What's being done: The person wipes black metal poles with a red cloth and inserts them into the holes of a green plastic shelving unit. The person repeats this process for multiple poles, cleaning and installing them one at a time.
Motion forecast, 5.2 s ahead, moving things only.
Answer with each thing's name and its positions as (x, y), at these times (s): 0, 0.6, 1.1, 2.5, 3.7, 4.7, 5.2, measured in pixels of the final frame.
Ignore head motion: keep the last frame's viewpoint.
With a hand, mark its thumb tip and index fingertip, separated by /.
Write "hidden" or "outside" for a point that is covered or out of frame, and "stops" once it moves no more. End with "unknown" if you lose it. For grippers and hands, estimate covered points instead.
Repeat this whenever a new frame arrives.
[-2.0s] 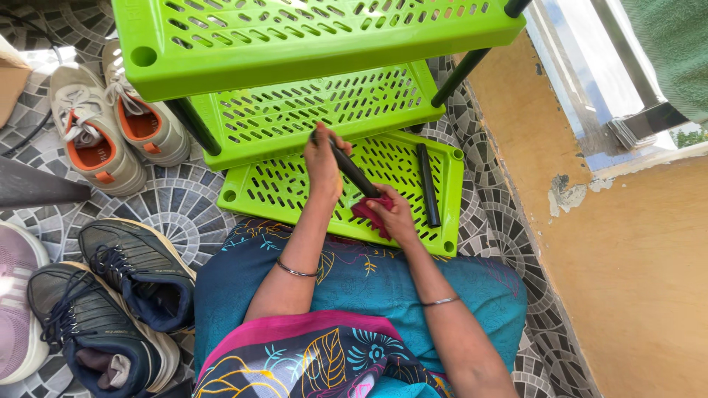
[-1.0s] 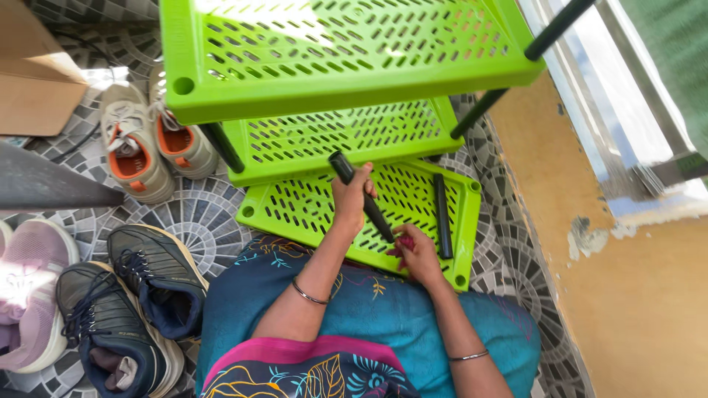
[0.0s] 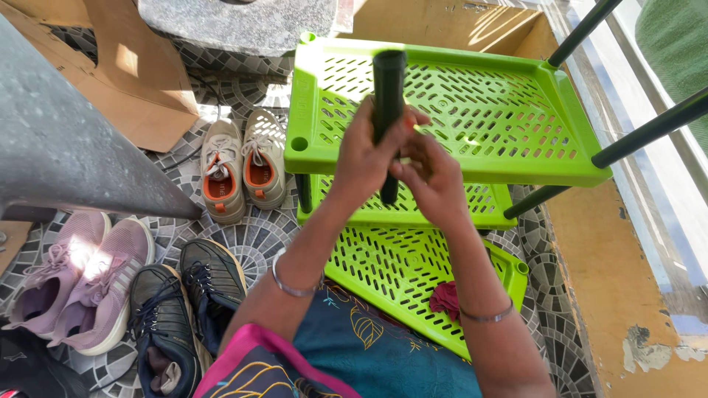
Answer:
black metal pole: (388, 124) outside outside outside outside outside outside
left hand: (408, 121)/(404, 110) outside outside outside outside outside outside
right hand: (395, 168)/(402, 139) (345, 86)/(339, 67) (342, 85)/(339, 78) (339, 88)/(337, 84) stops

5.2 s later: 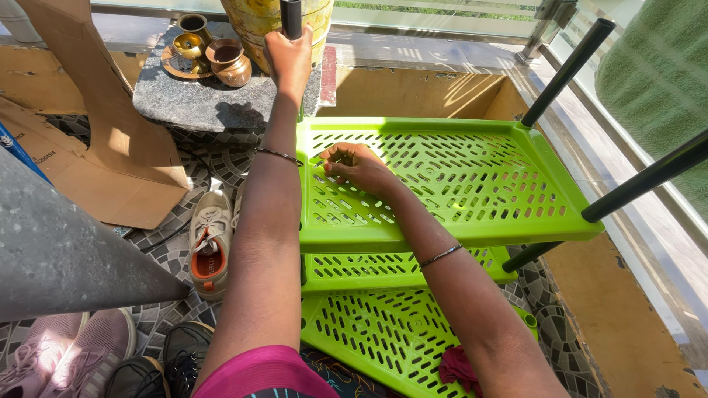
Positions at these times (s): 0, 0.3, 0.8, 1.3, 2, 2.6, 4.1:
black metal pole: (294, 57) (297, 56) (293, 48) (297, 62) (301, 47) (292, 54) (278, 73)
left hand: (307, 27)/(304, 45) (316, 26)/(309, 41) (303, 24)/(301, 44) (312, 46)/(306, 46) (311, 36)/(305, 50) (305, 35)/(300, 56) (352, 35)/(331, 42)
right hand: (327, 166)/(323, 163) (328, 164)/(326, 161) (328, 162)/(325, 160) (331, 164)/(328, 162) (334, 160)/(331, 159) (328, 164)/(325, 163) (484, 198)/(492, 186)

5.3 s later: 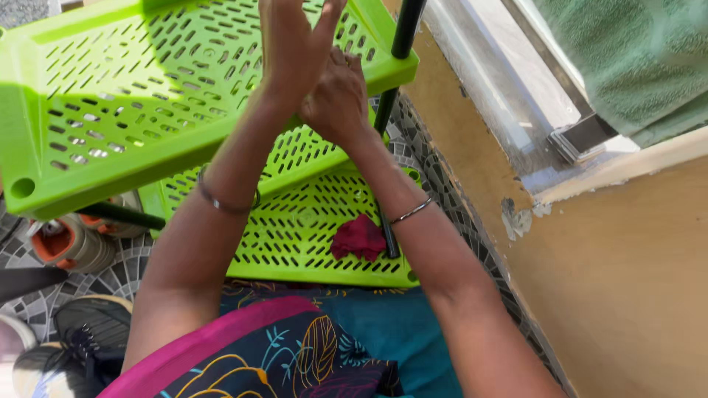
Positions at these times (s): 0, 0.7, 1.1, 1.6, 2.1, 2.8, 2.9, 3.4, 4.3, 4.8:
black metal pole: (387, 230) (387, 230) (387, 230) (380, 221) (367, 230) (329, 246) (328, 250) (329, 247) (355, 234) (338, 225)
red cloth: (358, 238) (353, 241) (355, 262) (381, 234) (393, 223) (395, 249) (393, 251) (409, 239) (394, 216) (372, 226)
left hand: (329, 52)/(316, 35) (341, 271)/(332, 249) (366, 232)/(367, 211) (379, 230)/(370, 204) (369, 246)/(360, 227) (340, 233)/(352, 225) (340, 236)/(353, 227) (346, 234)/(347, 217) (370, 240)/(356, 231) (356, 231)/(344, 229)
right hand: (289, 86)/(297, 57) (355, 255)/(360, 239) (364, 260)/(369, 249) (379, 225)/(388, 207) (403, 203)/(394, 194) (383, 237)/(379, 227) (384, 237)/(376, 229) (406, 218)/(399, 214) (404, 217)/(385, 195) (361, 254)/(360, 219)

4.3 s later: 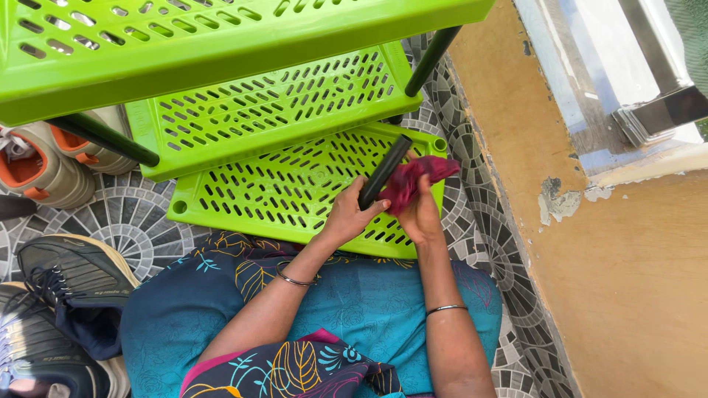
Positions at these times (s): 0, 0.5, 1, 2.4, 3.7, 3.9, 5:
black metal pole: (381, 177) (365, 163) (376, 200) (360, 197) (377, 184) (346, 173) (317, 165)
red cloth: (414, 180) (386, 189) (411, 182) (391, 196) (390, 188) (365, 189) (388, 189)
left hand: (386, 200)/(371, 190) (372, 188)/(359, 184) (373, 213)/(370, 198) (362, 197)/(359, 190) (379, 195)/(377, 168) (356, 166)/(349, 156) (349, 178)/(353, 157)
right hand: (430, 177)/(409, 155) (374, 215)/(376, 179) (439, 179)/(408, 161) (391, 202)/(382, 176) (365, 191)/(377, 170) (348, 200)/(358, 177) (402, 175)/(389, 166)

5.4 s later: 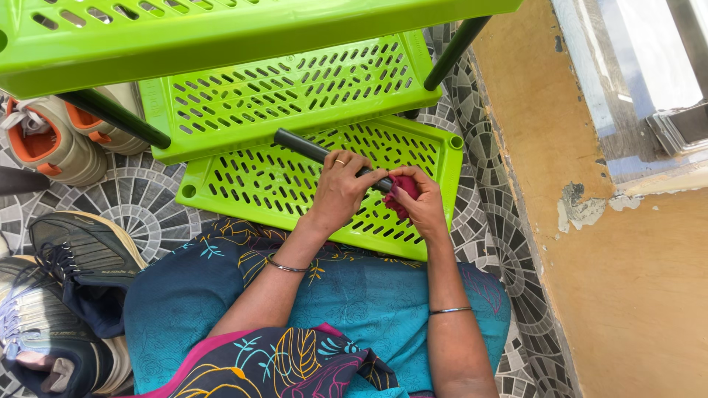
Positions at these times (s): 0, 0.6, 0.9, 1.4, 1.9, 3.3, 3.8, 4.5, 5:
black metal pole: (334, 160) (333, 176) (327, 161) (325, 175) (327, 187) (335, 174) (331, 168) (316, 152) (294, 130)
red cloth: (402, 195) (402, 194) (387, 198) (387, 200) (394, 197) (379, 229) (383, 221) (363, 219) (370, 216)
left hand: (364, 182)/(384, 171) (366, 190)/(369, 172) (358, 177)/(360, 178) (341, 183)/(344, 178) (348, 187)/(349, 180) (322, 130)/(324, 132) (298, 122)/(299, 135) (274, 119)/(289, 135) (313, 110)/(312, 126)
right hand: (391, 189)/(392, 174) (395, 191)/(391, 179) (389, 199)/(380, 178) (390, 195)/(381, 184) (396, 195)/(386, 187) (373, 214)/(375, 189) (384, 205)/(376, 192) (354, 218)/(363, 194) (281, 300)/(271, 266)

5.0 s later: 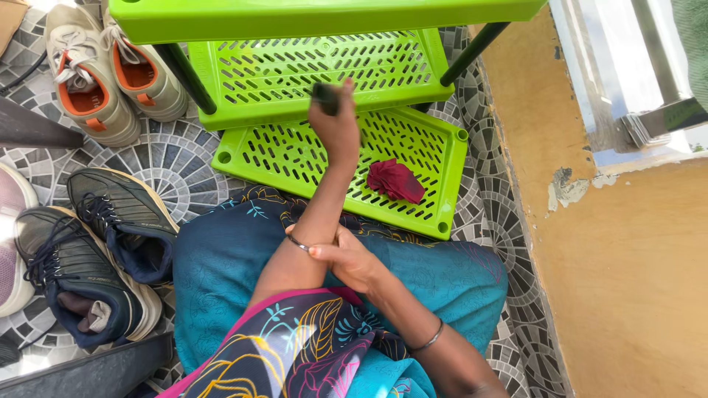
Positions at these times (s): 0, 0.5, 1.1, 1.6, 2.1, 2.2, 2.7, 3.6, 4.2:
black metal pole: (329, 102) (374, 138) (354, 133) (364, 141) (360, 141) (362, 142) (360, 145) (367, 153) (395, 174)
red cloth: (395, 180) (381, 181) (397, 172) (425, 167) (424, 172) (426, 168) (414, 179) (425, 166) (443, 171)
left hand: (348, 84)/(345, 99) (387, 129)/(371, 133) (380, 149)/(381, 150) (369, 142)/(375, 139) (369, 144)/(376, 141) (368, 143)/(375, 141) (373, 152)/(376, 151) (373, 161)/(374, 150) (396, 187)/(384, 174)
right hand: (315, 248)/(301, 223) (384, 184)/(387, 164) (403, 182)/(392, 154) (429, 159)/(426, 155) (418, 167)/(416, 156) (422, 163)/(422, 152) (402, 180)/(403, 170) (421, 158)/(418, 149) (452, 156)/(440, 143)

